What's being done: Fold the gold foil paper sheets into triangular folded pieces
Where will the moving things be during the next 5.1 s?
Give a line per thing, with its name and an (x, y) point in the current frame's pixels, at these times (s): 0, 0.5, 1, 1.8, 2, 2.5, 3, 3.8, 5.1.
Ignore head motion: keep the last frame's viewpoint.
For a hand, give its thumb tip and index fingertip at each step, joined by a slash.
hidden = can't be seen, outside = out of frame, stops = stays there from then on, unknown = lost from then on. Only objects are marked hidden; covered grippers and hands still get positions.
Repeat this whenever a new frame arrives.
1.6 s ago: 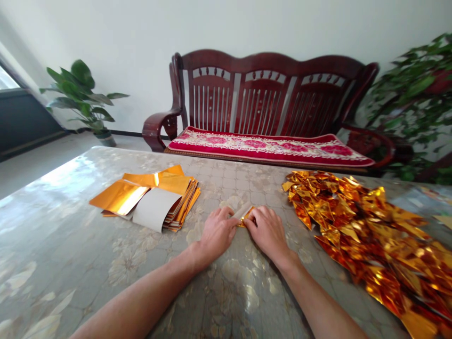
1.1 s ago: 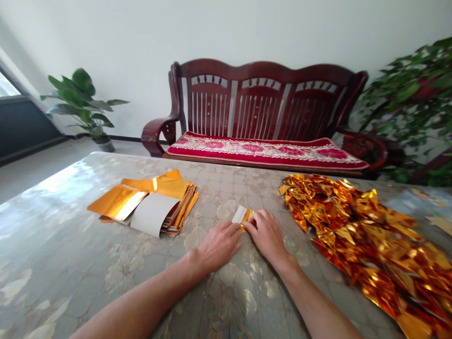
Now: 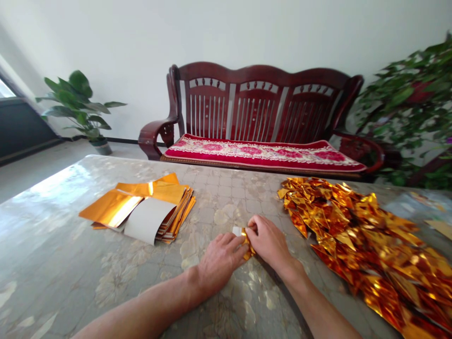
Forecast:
folded gold foil paper piece: (245, 239) (246, 246) stops
left hand: (247, 258)/(248, 250) (245, 259)/(246, 244) (246, 258)/(245, 242) (243, 257)/(245, 243) (243, 257)/(245, 243) (244, 258)/(245, 242) (243, 257)/(244, 241) (245, 257)/(247, 235) (245, 257)/(247, 233)
right hand: (251, 228)/(250, 228) (249, 231)/(248, 232) (250, 232)/(246, 234) (249, 235)/(243, 235) (249, 236)/(243, 235) (247, 237)/(243, 239) (247, 238)/(243, 240) (259, 241)/(248, 228) (251, 239)/(250, 246)

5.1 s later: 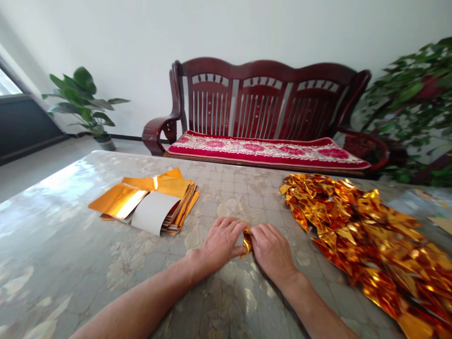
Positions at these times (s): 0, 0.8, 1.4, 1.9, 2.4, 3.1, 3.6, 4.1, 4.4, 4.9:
folded gold foil paper piece: (247, 241) (247, 242) (248, 241) (249, 240) (248, 242) (240, 234) stops
left hand: (247, 249)/(249, 226) (247, 249)/(249, 227) (247, 249)/(248, 230) (246, 248)/(248, 230) (246, 246)/(248, 234) (232, 245)/(232, 244) (236, 238)/(234, 242) (233, 235)/(236, 219) (233, 234)/(230, 223) (234, 235)/(232, 228)
right hand: (254, 232)/(253, 238) (254, 234)/(252, 242) (258, 236)/(252, 240) (265, 242)/(256, 248) (257, 236)/(249, 242) (252, 239)/(247, 243) (244, 234)/(244, 239) (246, 233)/(244, 223) (246, 234)/(247, 227) (245, 234)/(248, 233)

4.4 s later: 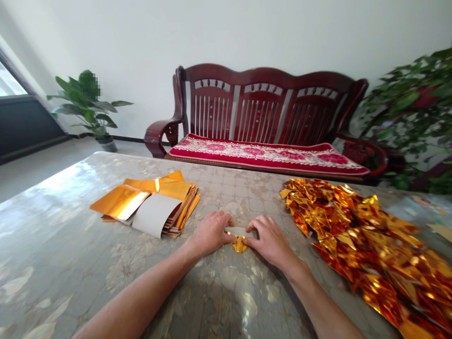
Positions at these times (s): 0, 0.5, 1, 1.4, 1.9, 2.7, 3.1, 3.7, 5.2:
folded gold foil paper piece: (239, 241) (240, 241) (240, 243) (240, 243) (240, 243) (240, 237) (242, 233) (248, 243) (246, 250)
left hand: (234, 238)/(231, 226) (235, 238)/(233, 232) (233, 235)/(230, 239) (231, 244)/(230, 244) (236, 239)/(229, 238) (233, 235)/(233, 234) (231, 229)/(233, 236) (241, 255)/(243, 261) (246, 234)/(239, 237)
right hand: (247, 238)/(248, 231) (246, 238)/(248, 236) (247, 237)/(247, 240) (249, 240)/(245, 242) (248, 238)/(250, 241) (252, 236)/(254, 242) (259, 236)/(256, 240) (262, 234)/(254, 234) (247, 236)/(249, 227)

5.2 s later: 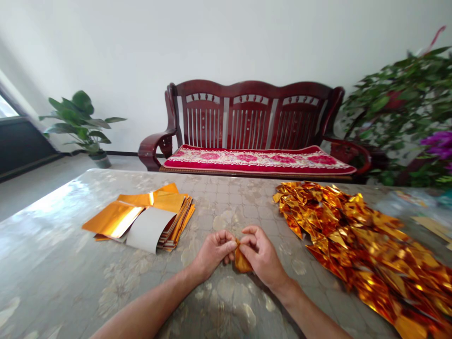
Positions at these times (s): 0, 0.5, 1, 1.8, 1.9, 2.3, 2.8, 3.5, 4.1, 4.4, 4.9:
folded gold foil paper piece: (241, 258) (236, 242) (237, 238) (238, 239) (237, 240) (239, 241) (237, 240) (238, 241) (239, 246) stops
left hand: (239, 241)/(234, 246) (229, 233)/(225, 238) (230, 232)/(222, 234) (231, 238)/(227, 234) (231, 239)/(227, 235) (230, 239)/(227, 238) (227, 238)/(225, 237) (228, 238)/(223, 234) (231, 242)/(226, 237) (230, 241)/(228, 239) (226, 243)/(228, 244)
right hand: (241, 243)/(243, 234) (242, 239)/(243, 227) (248, 234)/(249, 225) (251, 234)/(249, 228) (251, 235)/(248, 229) (254, 236)/(245, 232) (253, 240)/(244, 232) (250, 242)/(245, 234) (249, 243)/(246, 243) (249, 243)/(245, 244) (249, 248)/(241, 244)

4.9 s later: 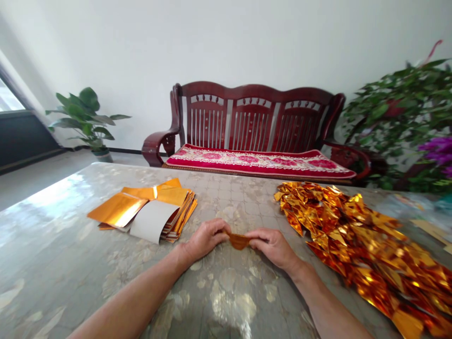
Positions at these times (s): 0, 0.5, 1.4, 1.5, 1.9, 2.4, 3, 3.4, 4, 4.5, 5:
right hand: (250, 242)/(242, 238) (249, 241)/(243, 238) (250, 241)/(241, 242) (250, 241)/(240, 241) (249, 240)/(241, 241) (249, 239)/(240, 240) (247, 238)/(240, 238) (248, 237)/(240, 237) (249, 236)/(242, 227) (246, 237)/(240, 236) (245, 236)/(240, 236)

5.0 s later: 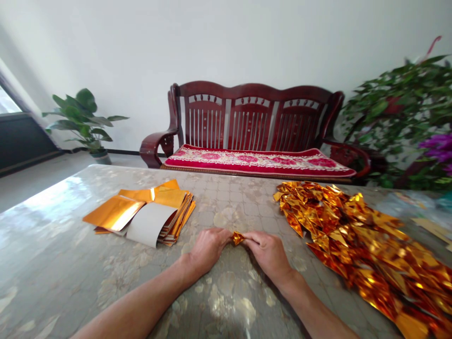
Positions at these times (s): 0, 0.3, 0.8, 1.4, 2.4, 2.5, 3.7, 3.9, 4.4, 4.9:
left hand: (230, 238)/(230, 245) (230, 239)/(230, 247) (230, 240)/(231, 246) (229, 248)/(232, 251) (229, 234)/(233, 232) (231, 235)/(232, 236) (228, 239)/(229, 242) (229, 237)/(230, 242) (228, 236)/(231, 240) (228, 235)/(236, 239)
right hand: (244, 238)/(239, 238) (243, 238)/(239, 239) (243, 239)/(237, 240) (243, 239)/(241, 249) (246, 236)/(242, 236) (247, 236)/(242, 238) (250, 238)/(246, 242) (252, 236)/(247, 240) (243, 240)/(239, 240) (242, 238)/(244, 243)

